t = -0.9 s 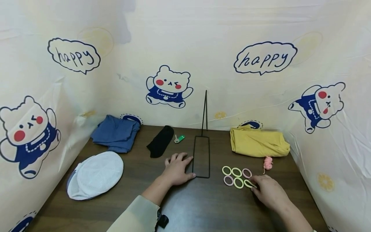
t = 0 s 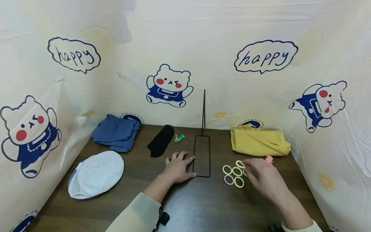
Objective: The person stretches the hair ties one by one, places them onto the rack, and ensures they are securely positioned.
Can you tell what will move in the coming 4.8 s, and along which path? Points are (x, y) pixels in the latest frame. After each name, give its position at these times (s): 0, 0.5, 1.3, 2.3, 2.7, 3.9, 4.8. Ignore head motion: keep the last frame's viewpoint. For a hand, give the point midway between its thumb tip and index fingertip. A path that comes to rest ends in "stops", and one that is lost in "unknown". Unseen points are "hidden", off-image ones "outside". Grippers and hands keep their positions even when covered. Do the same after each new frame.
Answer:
yellow hair tie: (241, 164) (232, 153) (221, 138) (208, 128) (209, 125) (207, 100) (205, 96)
right hand: (238, 167) (230, 156) (218, 141) (206, 131) (208, 127) (202, 103) (205, 99)

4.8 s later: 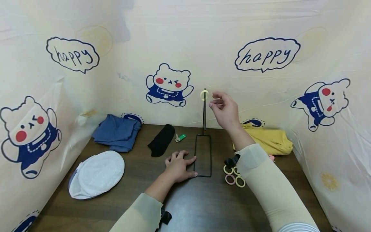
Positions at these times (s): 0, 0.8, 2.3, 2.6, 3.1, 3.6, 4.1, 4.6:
pink hair tie: (248, 172) (248, 172) (248, 172) (248, 172) (248, 172) (249, 171) (250, 168) (245, 161)
right hand: (206, 99) (215, 115) (233, 155) (236, 159) (239, 166) (242, 169) (244, 167) (240, 160)

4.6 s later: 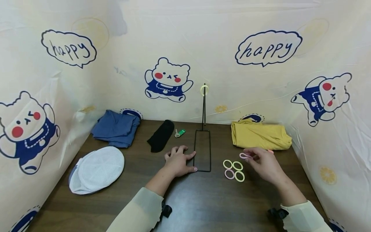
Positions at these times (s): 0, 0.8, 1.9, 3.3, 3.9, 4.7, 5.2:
pink hair tie: (245, 156) (230, 148) (210, 132) (206, 110) (206, 101) (205, 93) (204, 92)
right hand: (240, 156) (226, 149) (208, 133) (202, 113) (200, 105) (201, 96) (206, 104)

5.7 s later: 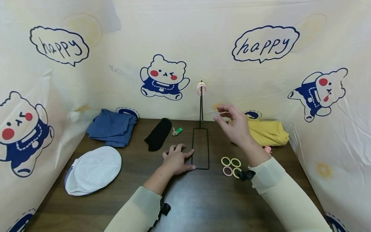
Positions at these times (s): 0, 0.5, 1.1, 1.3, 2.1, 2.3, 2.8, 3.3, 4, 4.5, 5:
yellow hair tie: (235, 162) (235, 162) (235, 162) (235, 162) (235, 162) (235, 162) (235, 160) (235, 156) (229, 149) (222, 144) (215, 137)
right hand: (211, 113) (217, 132) (225, 146) (228, 148) (231, 160) (230, 162) (231, 160) (231, 157) (225, 150) (220, 145) (213, 139)

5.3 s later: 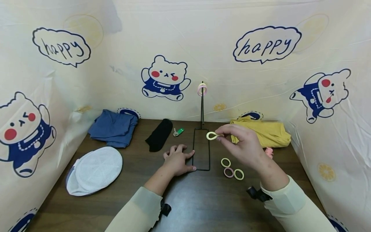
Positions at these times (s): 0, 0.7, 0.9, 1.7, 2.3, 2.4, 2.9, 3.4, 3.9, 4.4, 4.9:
yellow hair tie: (212, 135) (207, 126) (206, 124) (203, 108) (203, 95) (203, 94) stops
right hand: (211, 137) (206, 127) (205, 125) (200, 112) (199, 100) (199, 99) (202, 101) (210, 112) (217, 127) (223, 149) (224, 165)

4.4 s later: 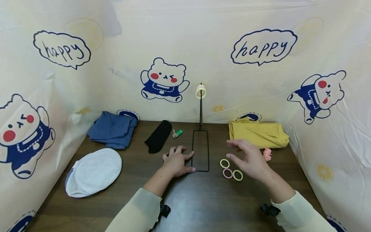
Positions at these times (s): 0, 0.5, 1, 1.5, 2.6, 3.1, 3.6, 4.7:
yellow hair tie: (238, 175) (238, 175) (238, 175) (238, 175) (231, 165) (225, 158) (217, 149) (204, 127)
right hand: (222, 149) (223, 165) (229, 171) (233, 174) (227, 167) (222, 160) (215, 152) (203, 129)

